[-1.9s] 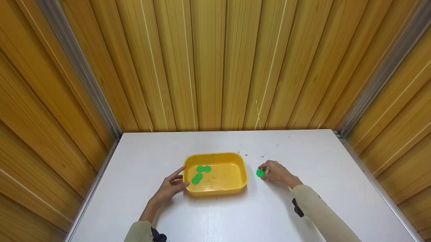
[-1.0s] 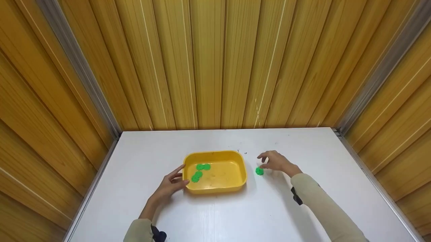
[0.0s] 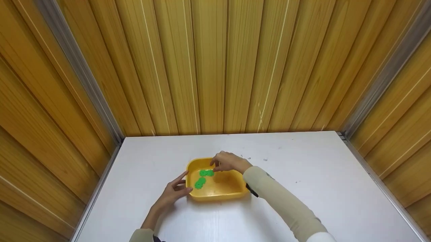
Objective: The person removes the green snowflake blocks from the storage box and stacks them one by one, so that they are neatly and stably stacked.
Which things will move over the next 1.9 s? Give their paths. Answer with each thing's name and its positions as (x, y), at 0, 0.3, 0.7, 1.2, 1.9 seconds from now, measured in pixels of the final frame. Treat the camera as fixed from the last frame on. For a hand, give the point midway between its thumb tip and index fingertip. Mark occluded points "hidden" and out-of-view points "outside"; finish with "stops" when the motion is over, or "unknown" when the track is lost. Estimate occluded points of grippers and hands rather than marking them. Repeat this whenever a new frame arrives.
green snowflake block: (210, 173) (210, 173) (210, 173) (214, 176) (222, 175)
right hand: (216, 172) (212, 176) (212, 178) (218, 179) (225, 177)

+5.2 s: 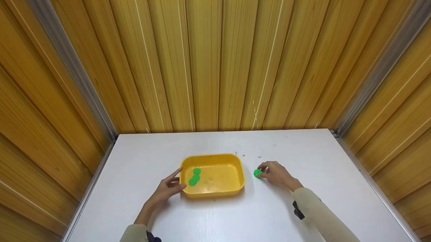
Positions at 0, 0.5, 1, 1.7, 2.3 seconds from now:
right hand: (261, 176) (261, 176) (261, 175) (262, 174) (259, 160)

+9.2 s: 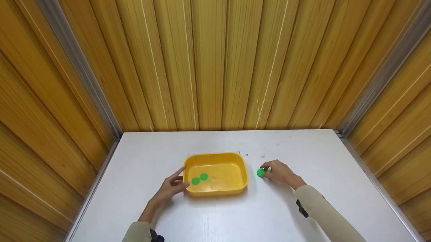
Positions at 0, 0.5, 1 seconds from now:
right hand: (265, 175) (264, 175) (259, 161)

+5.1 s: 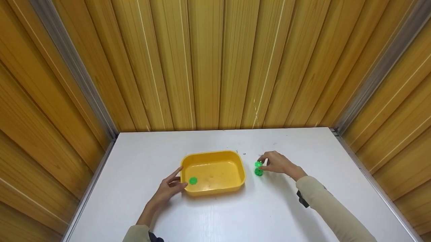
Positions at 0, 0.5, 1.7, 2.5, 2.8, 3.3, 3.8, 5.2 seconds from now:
right hand: (262, 168) (264, 172) (263, 173) (263, 173) (263, 173) (262, 172) (244, 158) (196, 184)

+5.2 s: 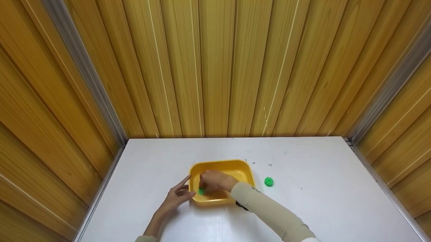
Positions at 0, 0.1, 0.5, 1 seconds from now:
green snowflake block: (202, 192) (203, 192) (212, 181) (237, 169)
right hand: (204, 193) (205, 194) (215, 184) (241, 173)

